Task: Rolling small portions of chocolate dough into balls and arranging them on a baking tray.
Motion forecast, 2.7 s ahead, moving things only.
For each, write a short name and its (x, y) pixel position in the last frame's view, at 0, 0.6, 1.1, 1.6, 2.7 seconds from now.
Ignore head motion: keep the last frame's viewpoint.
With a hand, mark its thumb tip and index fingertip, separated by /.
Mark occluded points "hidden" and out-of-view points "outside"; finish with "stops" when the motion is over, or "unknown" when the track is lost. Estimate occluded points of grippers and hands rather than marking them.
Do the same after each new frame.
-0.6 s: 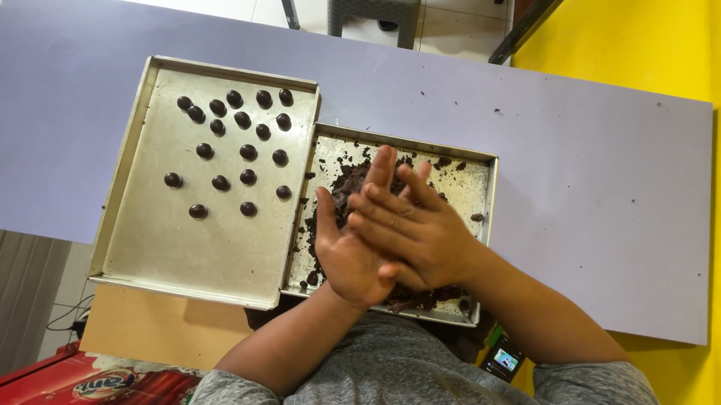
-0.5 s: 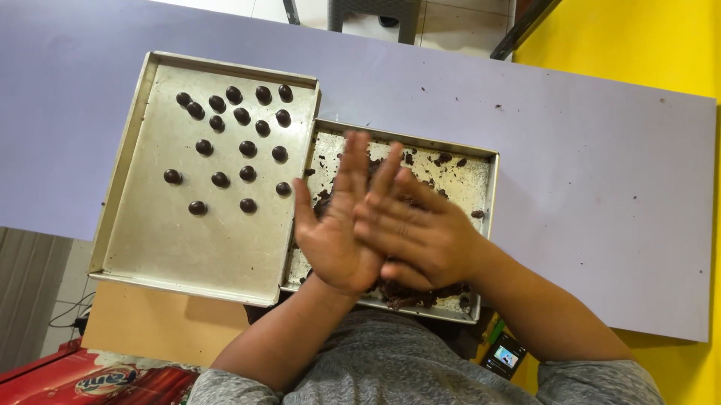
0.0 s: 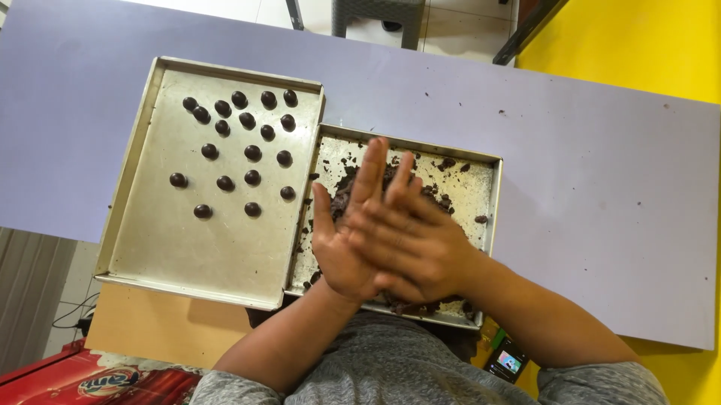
left hand: (312, 180)/(376, 141) (308, 184)/(364, 140) (287, 187)/(341, 135) (294, 188)/(344, 139) (278, 195)/(328, 145)
right hand: (372, 284)/(349, 240) (372, 316)/(338, 276) (396, 265)/(370, 235) (373, 300)/(345, 280) (380, 264)/(366, 235)

